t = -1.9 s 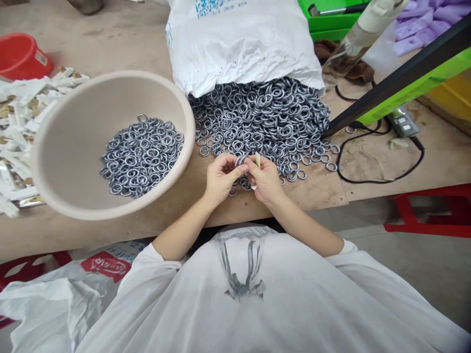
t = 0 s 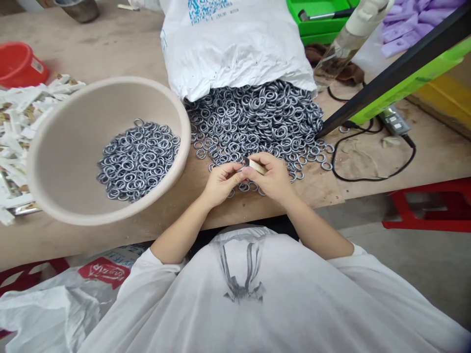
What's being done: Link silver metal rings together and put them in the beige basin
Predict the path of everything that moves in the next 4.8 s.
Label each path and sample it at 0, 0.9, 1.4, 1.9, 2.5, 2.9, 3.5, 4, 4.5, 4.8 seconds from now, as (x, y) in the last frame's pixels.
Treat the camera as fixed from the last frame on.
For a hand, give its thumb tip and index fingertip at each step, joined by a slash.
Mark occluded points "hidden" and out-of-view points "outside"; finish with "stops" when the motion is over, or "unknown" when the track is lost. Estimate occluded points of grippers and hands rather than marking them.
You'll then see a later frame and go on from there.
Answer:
small white-handled blade: (255, 166) (252, 175) hidden hidden (258, 173) (252, 184) (250, 181) (236, 167) (236, 171) (235, 173)
silver metal ring: (244, 169) (245, 179) (248, 182) hidden hidden hidden hidden hidden hidden hidden
small bunch of silver metal rings: hidden hidden hidden hidden (235, 172) (238, 182) (237, 184) (211, 184) (215, 181) (220, 179)
left hand: (250, 173)/(247, 174) (251, 176)/(246, 187) (250, 178)/(248, 191) (158, 154)/(147, 146) (237, 171)/(237, 171) (243, 175)/(239, 181) (243, 178)/(235, 188) (214, 174)/(218, 175) (222, 180)/(223, 178) (223, 185)/(222, 185)
right hand: (240, 171)/(245, 164) (248, 175)/(259, 187) (262, 154)/(270, 171) (263, 164)/(267, 177) (249, 178)/(251, 176) (242, 189)/(250, 192) (246, 179)/(257, 188) (235, 170)/(236, 169) (232, 174)/(234, 172) (231, 176)/(230, 172)

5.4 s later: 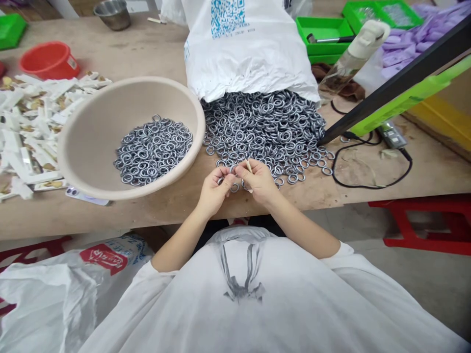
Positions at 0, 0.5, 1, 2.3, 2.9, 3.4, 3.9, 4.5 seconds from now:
small white-handled blade: (249, 166) (240, 171) (237, 180) (236, 172) (235, 173) (251, 164) (248, 172) (243, 177)
small bunch of silver metal rings: (230, 174) (226, 183) (221, 183) (156, 158) (210, 171) (239, 177) (234, 177) (232, 180)
left hand: (235, 172)/(232, 176) (236, 183)/(235, 185) (237, 182)/(230, 183) (176, 161)/(173, 156) (213, 178)/(216, 179) (242, 183)/(244, 179) (236, 179)/(235, 173) (232, 177)/(230, 177)
right hand: (232, 168)/(235, 172) (228, 175)/(234, 172) (237, 177)/(242, 189) (231, 174)/(234, 174) (240, 173)/(234, 171) (238, 169)/(240, 166) (236, 174)/(234, 171) (235, 179)/(231, 181)

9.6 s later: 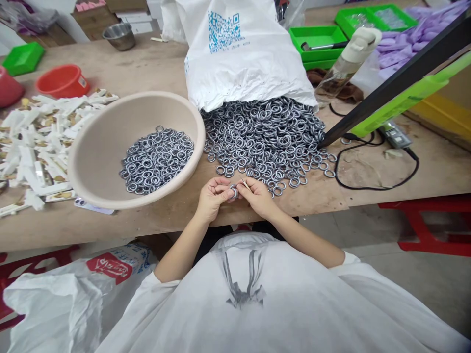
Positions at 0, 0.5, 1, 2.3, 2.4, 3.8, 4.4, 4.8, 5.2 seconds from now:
left hand: (235, 191)/(227, 184) (235, 191)/(228, 184) (234, 190)/(227, 185) (234, 189)/(228, 187) (233, 189)/(228, 187) (236, 192)/(236, 192) (236, 196)/(237, 196) stops

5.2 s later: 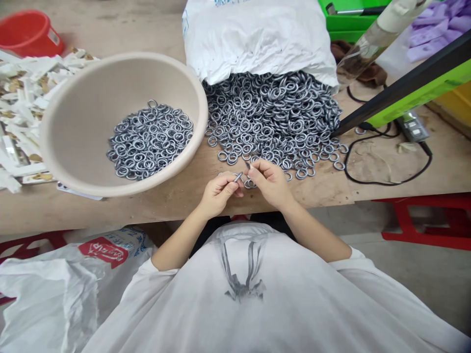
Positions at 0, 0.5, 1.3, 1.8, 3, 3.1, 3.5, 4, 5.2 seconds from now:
small white-handled blade: (250, 167) (242, 178) (249, 171) (246, 176) (252, 175) (252, 175) (250, 174) (246, 178) (245, 179)
left hand: (237, 184)/(242, 188) (238, 187)/(241, 193) (233, 179)/(237, 180) (238, 182)/(235, 179) (236, 179)/(237, 175) (237, 179)/(233, 179) (238, 179)/(238, 173) (237, 178)/(236, 183) (241, 181)/(239, 187)
right hand: (246, 170)/(245, 178) (240, 178)/(245, 189) (238, 175)/(242, 183) (234, 180)/(239, 179) (238, 178)/(244, 181) (238, 176)/(243, 181) (237, 176)/(244, 182) (233, 185)/(235, 183) (233, 184)/(237, 186)

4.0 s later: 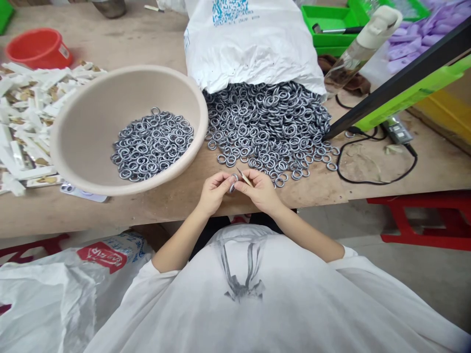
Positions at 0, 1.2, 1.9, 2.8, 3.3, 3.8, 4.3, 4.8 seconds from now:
small bunch of silver metal rings: (233, 183) (235, 186) (237, 188) (238, 188) (237, 189) (229, 185) (204, 174) (203, 169)
left hand: (236, 178)/(235, 184) (240, 180)/(238, 187) (242, 183)/(239, 188) (242, 184)/(240, 190) (242, 185)/(240, 189) (232, 178)/(231, 185) (204, 165)/(206, 170) (201, 162)/(201, 165)
right hand: (233, 184)/(235, 183) (232, 184)/(236, 186) (235, 181)/(240, 188) (235, 183)/(241, 189) (235, 183)/(241, 190) (239, 181)/(243, 189) (237, 184)/(247, 193) (238, 184)/(246, 193)

